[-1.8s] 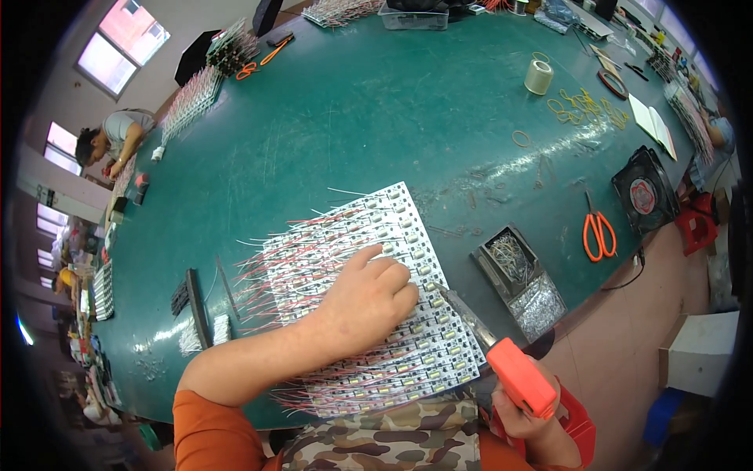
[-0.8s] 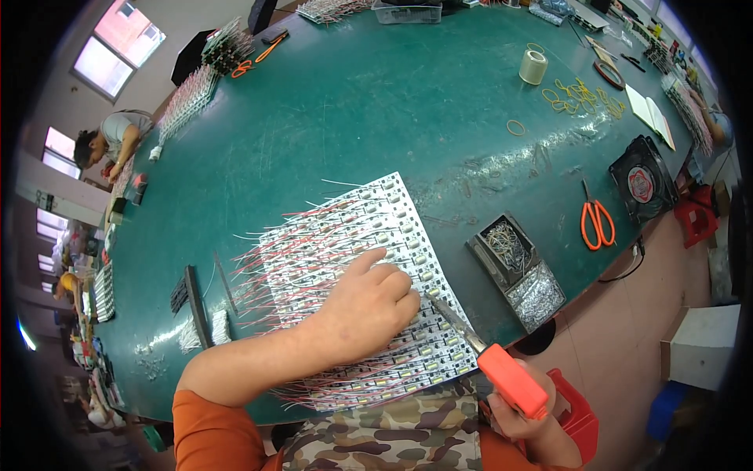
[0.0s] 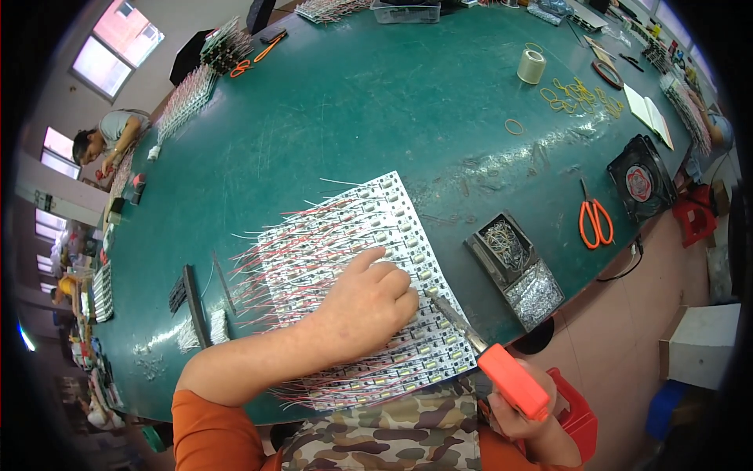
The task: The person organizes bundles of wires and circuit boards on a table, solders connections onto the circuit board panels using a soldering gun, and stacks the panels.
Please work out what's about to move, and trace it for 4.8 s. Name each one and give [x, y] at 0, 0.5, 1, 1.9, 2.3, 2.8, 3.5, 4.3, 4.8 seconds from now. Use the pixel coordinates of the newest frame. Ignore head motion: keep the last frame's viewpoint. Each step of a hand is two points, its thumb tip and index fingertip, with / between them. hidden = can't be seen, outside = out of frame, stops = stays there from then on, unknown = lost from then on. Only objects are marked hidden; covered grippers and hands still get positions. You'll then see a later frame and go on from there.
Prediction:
orange soldering gun: [504, 372] [501, 371] [508, 371] [506, 382] [506, 383] [516, 384] [549, 355] [535, 356] [541, 351]
left hand: [401, 310]/[402, 303] [400, 309]/[401, 304] [400, 309]/[401, 304] [409, 325]/[415, 315] [408, 323]/[413, 315] [406, 323]/[419, 312] [183, 318]/[181, 308] [187, 332]/[186, 330] [184, 335]/[183, 327]
right hand: [497, 391]/[501, 380] [494, 391]/[511, 361] [501, 390]/[510, 375] [501, 400]/[504, 392] [492, 405]/[512, 377] [495, 408]/[519, 379] [522, 383]/[529, 357] [509, 383]/[522, 355] [515, 381]/[529, 354]

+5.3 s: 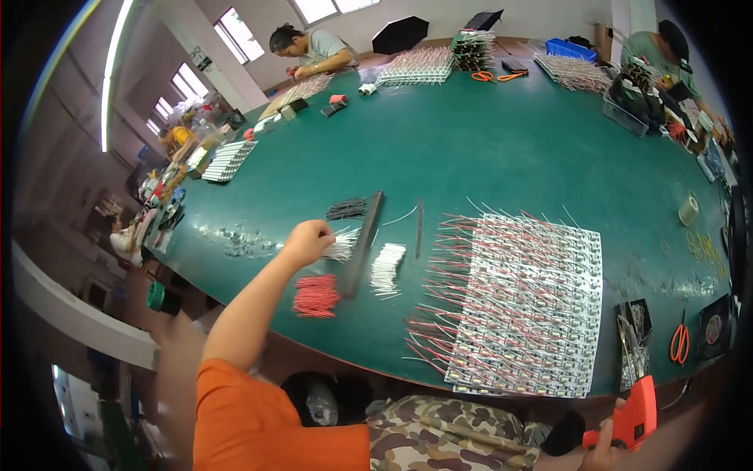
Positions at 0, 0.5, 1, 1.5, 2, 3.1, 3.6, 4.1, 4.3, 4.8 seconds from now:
orange soldering gun: [634, 412] [634, 407] [632, 409] [625, 405] [615, 373] [635, 408] [623, 433] [586, 446] [580, 442] [579, 439]
small bunch of white wires: [338, 234] [387, 231] [458, 226] [568, 322] [591, 366] [578, 339] [571, 349] stops
left hand: [333, 239]/[329, 236] [390, 220]/[388, 221] [462, 224]/[457, 230] [582, 305]/[578, 308] [596, 363]/[593, 368] [573, 338]/[579, 335] [551, 355]/[565, 347] stops
right hand: [612, 418]/[631, 401] [609, 418]/[631, 397] [606, 422]/[628, 400] [578, 422]/[620, 396] [556, 398]/[621, 377] [614, 430]/[621, 395] [595, 453]/[607, 428] [561, 460]/[580, 442] [554, 457]/[581, 438] [553, 456]/[583, 435]

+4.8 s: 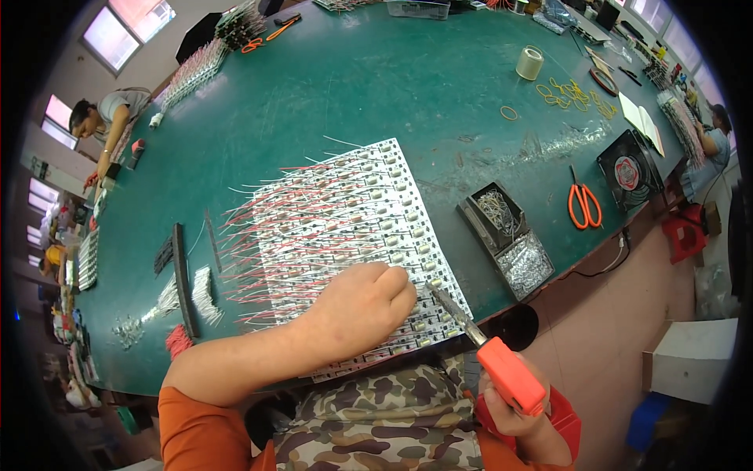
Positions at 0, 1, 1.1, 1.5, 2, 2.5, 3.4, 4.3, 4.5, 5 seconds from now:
orange soldering gun: [504, 366] [517, 374] [519, 379] [510, 382] [506, 383] [518, 386] [511, 396] [515, 401] [514, 401] [517, 407]
left hand: [398, 309]/[410, 290] [389, 302]/[404, 283] [392, 305]/[406, 285] [403, 326]/[415, 307] [401, 327]/[414, 308] [401, 325]/[412, 308] [410, 342]/[422, 324] [410, 342]/[417, 324] [410, 341]/[417, 325] [412, 350]/[426, 332]
right hand: [485, 394]/[504, 362] [491, 401]/[506, 377] [492, 403]/[505, 380] [486, 410]/[507, 380] [485, 406]/[505, 375] [494, 408]/[513, 380] [491, 415]/[504, 391] [493, 417]/[501, 397] [492, 420]/[497, 402] [492, 426]/[504, 407]

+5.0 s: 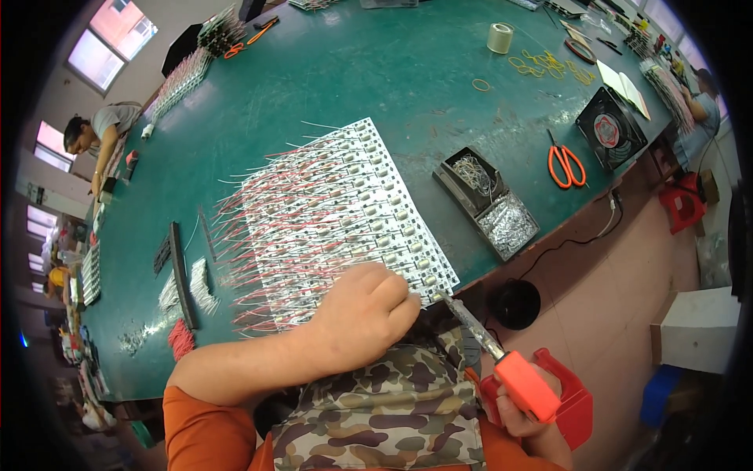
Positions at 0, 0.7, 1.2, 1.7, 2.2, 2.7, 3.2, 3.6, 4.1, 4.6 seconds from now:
orange soldering gun: [519, 379] [509, 378] [522, 382] [534, 370] [542, 301] [526, 273] [530, 278] [539, 270] [543, 268] [546, 286]
small bunch of white wires: hidden hidden hidden hidden [148, 286] [168, 288] hidden hidden hidden hidden
single curved white wire: [193, 233] [193, 233] [193, 233] [193, 233] [193, 233] [193, 233] [210, 209] [167, 247] hidden hidden
left hand: [400, 320]/[413, 300] [402, 323]/[413, 303] [400, 323]/[411, 304] [389, 317]/[401, 301] [147, 292]/[146, 293] [176, 284]/[174, 281] [207, 228]/[208, 222] [164, 260]/[167, 256] [182, 333]/[183, 325] [182, 340]/[181, 335]
right hand: [495, 401]/[505, 380] [490, 398]/[505, 372] [505, 393]/[507, 387] [501, 390]/[503, 376] [508, 331]/[511, 300] [499, 304]/[519, 256] [501, 307]/[523, 251] [512, 298]/[540, 247] [512, 296]/[526, 254] [517, 318]/[534, 276]

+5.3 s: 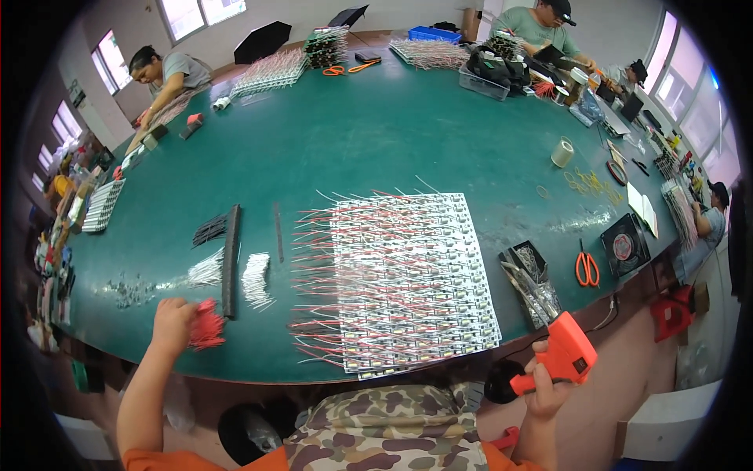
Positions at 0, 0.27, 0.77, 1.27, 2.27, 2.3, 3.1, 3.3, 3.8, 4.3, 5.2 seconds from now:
orange soldering gun: [565, 346] [567, 343] [571, 340] [569, 343] [568, 329] [564, 323] [531, 283] [536, 278] [550, 276] [544, 268] [567, 271]
small bunch of red wires: [204, 307] [197, 314] [193, 312] [233, 234] [386, 241] [406, 256] [490, 311] [491, 308] [496, 299] [506, 298] hidden
left hand: [194, 315]/[194, 312] [191, 316]/[189, 314] [188, 314]/[185, 312] [217, 238]/[215, 238] [374, 240]/[371, 245] [410, 261]/[407, 268] [490, 317]/[493, 327] [492, 312]/[493, 324] [495, 304]/[497, 316] [507, 303]/[507, 315] [380, 164]/[379, 165]
right hand: [539, 366]/[556, 340] [543, 364]/[558, 339] [549, 359]/[564, 337] [545, 365]/[559, 340] [537, 353]/[551, 326] [532, 349]/[546, 321] [499, 312]/[513, 282] [502, 309]/[519, 278] [528, 304]/[541, 273] [515, 297]/[529, 265] [542, 297]/[551, 272]

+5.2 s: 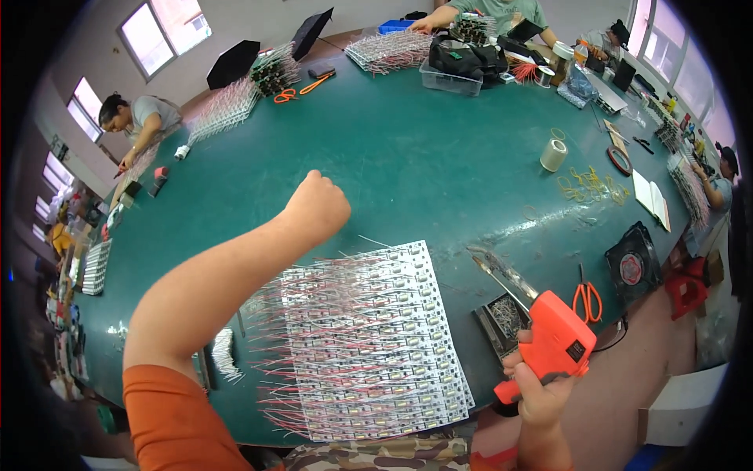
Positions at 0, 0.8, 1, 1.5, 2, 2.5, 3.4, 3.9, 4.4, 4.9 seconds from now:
orange soldering gun: [554, 332] [511, 303] [505, 302] [502, 303] [483, 306] [480, 306] [495, 317] [484, 325] [483, 326] [491, 330]
small bunch of red wires: hidden [405, 247] [408, 252] [409, 254] [408, 263] [409, 263] [408, 264] [411, 275] stops
left hand: [332, 210]/[332, 211] [382, 249]/[395, 240] [387, 256]/[394, 246] [391, 261]/[396, 252] [395, 271]/[391, 264] [392, 272]/[390, 264] [395, 269]/[394, 259] [391, 285]/[397, 275] stops
right hand: [520, 366]/[535, 333] [492, 338]/[497, 304] [487, 337]/[491, 302] [487, 337]/[491, 302] [471, 341]/[488, 297] [467, 342]/[487, 299] [477, 354]/[491, 316] [470, 359]/[488, 313] [469, 361]/[488, 316] [473, 365]/[495, 318]

